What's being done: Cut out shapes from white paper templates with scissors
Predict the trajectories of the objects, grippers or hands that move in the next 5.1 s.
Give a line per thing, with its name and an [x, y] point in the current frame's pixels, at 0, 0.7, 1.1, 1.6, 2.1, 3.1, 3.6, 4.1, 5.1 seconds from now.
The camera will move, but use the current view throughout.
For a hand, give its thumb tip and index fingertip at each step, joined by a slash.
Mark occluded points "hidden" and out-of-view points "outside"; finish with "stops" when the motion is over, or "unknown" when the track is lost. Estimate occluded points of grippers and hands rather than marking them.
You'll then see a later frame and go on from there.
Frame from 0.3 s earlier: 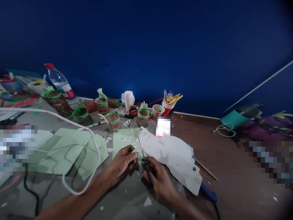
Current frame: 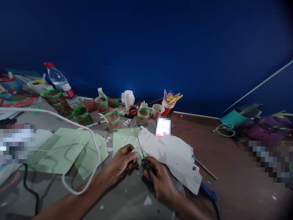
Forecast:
small white paper cutout: [136, 150] [134, 149] [134, 145] [132, 143] [134, 145] stops
left hand: [138, 153]/[133, 158] [138, 151]/[133, 153] [133, 147]/[133, 152] [136, 146]/[131, 147] [135, 147]/[132, 149] [138, 150]/[135, 156] stops
right hand: [146, 171]/[142, 164] [145, 171]/[142, 164] [149, 164]/[147, 159] [147, 169]/[145, 160] unknown

